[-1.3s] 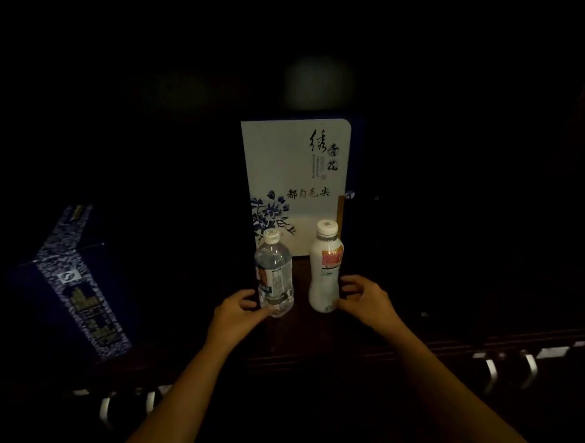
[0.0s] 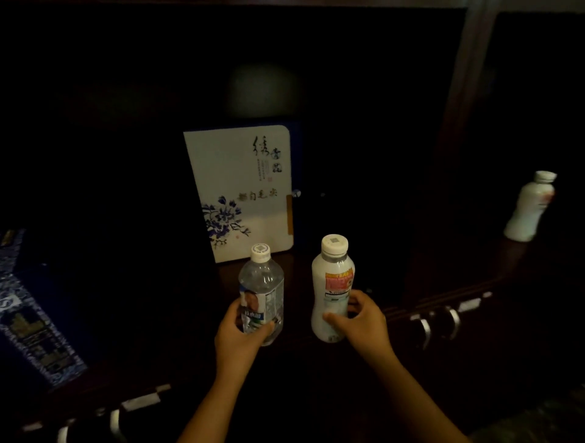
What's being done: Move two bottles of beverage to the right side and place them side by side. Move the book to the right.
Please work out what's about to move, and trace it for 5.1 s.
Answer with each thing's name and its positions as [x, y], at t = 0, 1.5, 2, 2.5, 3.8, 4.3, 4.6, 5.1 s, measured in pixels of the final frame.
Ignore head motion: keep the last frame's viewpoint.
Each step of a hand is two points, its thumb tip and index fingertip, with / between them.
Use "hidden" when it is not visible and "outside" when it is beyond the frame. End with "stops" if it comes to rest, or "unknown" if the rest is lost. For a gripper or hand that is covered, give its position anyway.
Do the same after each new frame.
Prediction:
clear plastic bottle with blue label: [261, 296] [515, 226] [494, 224] stops
white drink bottle: [333, 289] outside [564, 209] [546, 206] [567, 205] [567, 205] hidden hidden
left hand: [272, 324]/[250, 296] [535, 245]/[504, 229] [512, 237]/[486, 225] [507, 233]/[481, 222] [524, 282]/[486, 251] [429, 309]/[386, 276] [343, 295]/[306, 267] [254, 264]/[232, 243]
right hand: [323, 315]/[336, 293] outside [560, 224]/[564, 214] [544, 222]/[546, 213] [558, 270]/[545, 237] [459, 302]/[442, 257] [374, 288]/[364, 251] [308, 254]/[316, 226]

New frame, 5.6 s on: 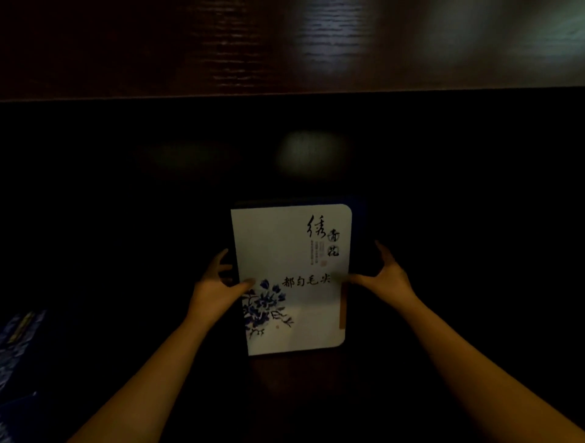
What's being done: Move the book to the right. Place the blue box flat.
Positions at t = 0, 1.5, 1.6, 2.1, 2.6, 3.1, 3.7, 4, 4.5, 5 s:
white and blue floral book-shaped box: [295, 279] [318, 324] [324, 330] [338, 357] [346, 359] [358, 355] [258, 393] stops
dark blue box with patterned trim: [18, 388] [18, 388] [18, 388] [18, 388] [18, 388] [18, 388] [18, 388] [60, 407] [109, 399] [125, 379]
left hand: [255, 279]/[225, 247] [256, 329]/[243, 303] [259, 338]/[245, 310] [270, 371]/[251, 337] [271, 378]/[249, 346] [229, 405]/[204, 357] outside outside [11, 394]/[42, 346] [49, 393]/[52, 319]
right hand: [342, 275]/[375, 239] [395, 314]/[403, 295] [403, 321]/[409, 300] [434, 345]/[439, 318] [436, 348]/[450, 317] [432, 353]/[476, 316] outside/[29, 370] outside outside/[44, 369] [123, 381]/[126, 327]

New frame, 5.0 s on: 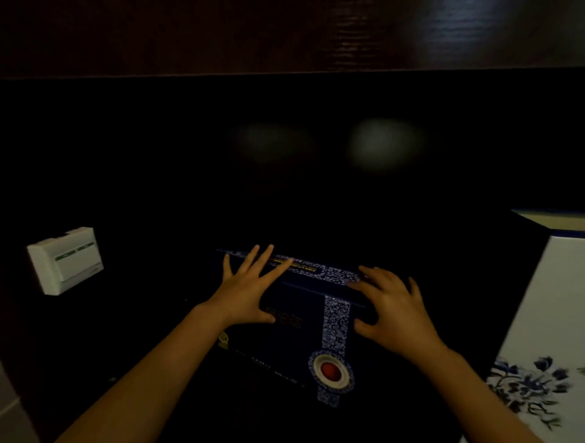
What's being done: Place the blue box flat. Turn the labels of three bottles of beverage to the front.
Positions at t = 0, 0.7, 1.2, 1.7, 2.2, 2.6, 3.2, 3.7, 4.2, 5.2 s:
dark blue box with patterned trim: [288, 324] [303, 327] [302, 328] [316, 341] [318, 343] [319, 341] [297, 319] [297, 319] hidden hidden
left hand: [275, 317]/[289, 259] [301, 315]/[300, 265] [257, 302]/[243, 256] [266, 318]/[252, 268] [269, 324]/[252, 272] [270, 320]/[256, 272] [350, 365]/[336, 303] outside outside outside
right hand: [352, 320]/[348, 276] [370, 319]/[360, 272] [358, 312]/[365, 273] [380, 334]/[388, 291] [383, 335]/[390, 291] [386, 338]/[391, 296] [443, 386]/[433, 336] outside unknown

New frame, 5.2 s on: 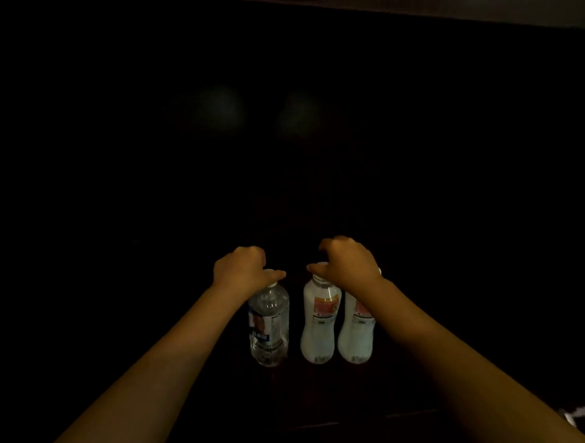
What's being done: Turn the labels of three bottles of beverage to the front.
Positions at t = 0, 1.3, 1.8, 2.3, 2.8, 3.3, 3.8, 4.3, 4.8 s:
white drink bottle: [320, 315] [304, 317] stops
left hand: [286, 270]/[264, 267] [271, 284]/[265, 264] [275, 286]/[267, 261] [274, 283]/[267, 264] [273, 282]/[268, 266] [234, 343]/[221, 318] [233, 348]/[221, 325] stops
right hand: [308, 263]/[319, 247] [298, 287]/[298, 245] [294, 284]/[298, 246] [294, 289]/[295, 255] [295, 288]/[299, 259] [349, 261]/[349, 244] [355, 279]/[354, 260] [359, 283]/[357, 262] [360, 281]/[357, 262]

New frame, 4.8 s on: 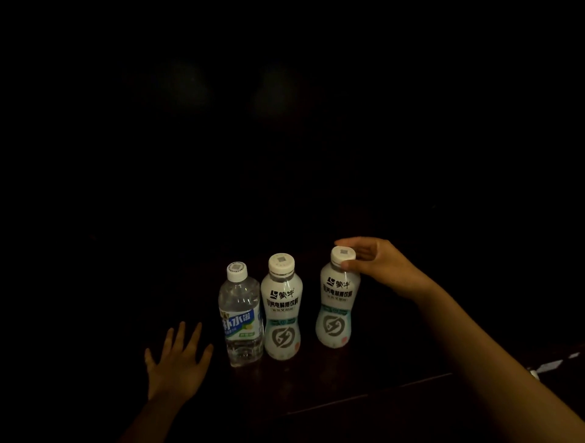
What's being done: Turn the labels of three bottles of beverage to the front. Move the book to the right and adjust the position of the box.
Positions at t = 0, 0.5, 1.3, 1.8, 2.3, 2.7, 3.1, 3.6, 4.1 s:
white drink bottle: [338, 298] [337, 299] [329, 304] [323, 305] [322, 306] [322, 305] [319, 307] [319, 307] hidden
left hand: [210, 342]/[196, 317] [210, 342]/[196, 318] [209, 343]/[196, 318] [210, 342]/[196, 318] [211, 341]/[197, 318] [199, 340]/[184, 326] [71, 410]/[63, 367] unknown
right hand: [338, 263]/[334, 243] [341, 267]/[330, 245] [329, 338]/[329, 303] [322, 340]/[323, 304] [321, 340]/[321, 304] [319, 341]/[324, 310] [247, 397]/[271, 343] outside outside

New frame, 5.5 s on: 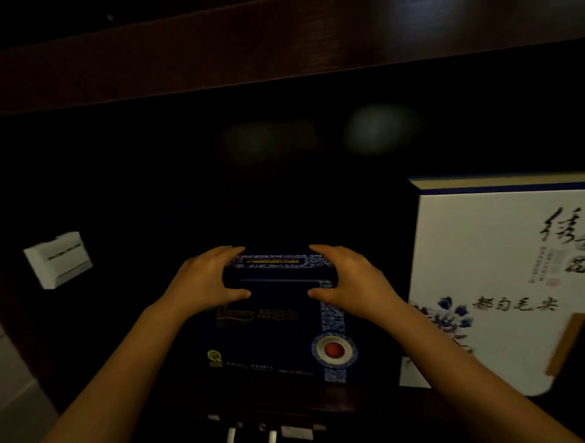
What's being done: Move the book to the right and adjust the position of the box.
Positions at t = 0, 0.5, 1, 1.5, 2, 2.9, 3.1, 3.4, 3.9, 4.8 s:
white and blue floral book-shaped box: [498, 294] [498, 294] [498, 294] [498, 294] [498, 294] [499, 289] [498, 288] [501, 290] [491, 288] [478, 289]
dark blue box with patterned trim: [277, 319] [270, 313] [269, 312] [277, 312] [276, 314] [292, 319] stops
left hand: [250, 290]/[239, 239] [222, 299]/[218, 249] [223, 298]/[220, 250] [232, 300]/[230, 252] [260, 292]/[260, 252] [421, 236]/[401, 197] [415, 231]/[398, 196] [416, 232]/[398, 198] [405, 232]/[390, 198] [398, 230]/[380, 199]
right hand: [306, 288]/[310, 235] [293, 306]/[279, 252] [295, 301]/[290, 251] [305, 300]/[302, 251] [326, 284]/[325, 247] outside outside outside outside [581, 228]/outside

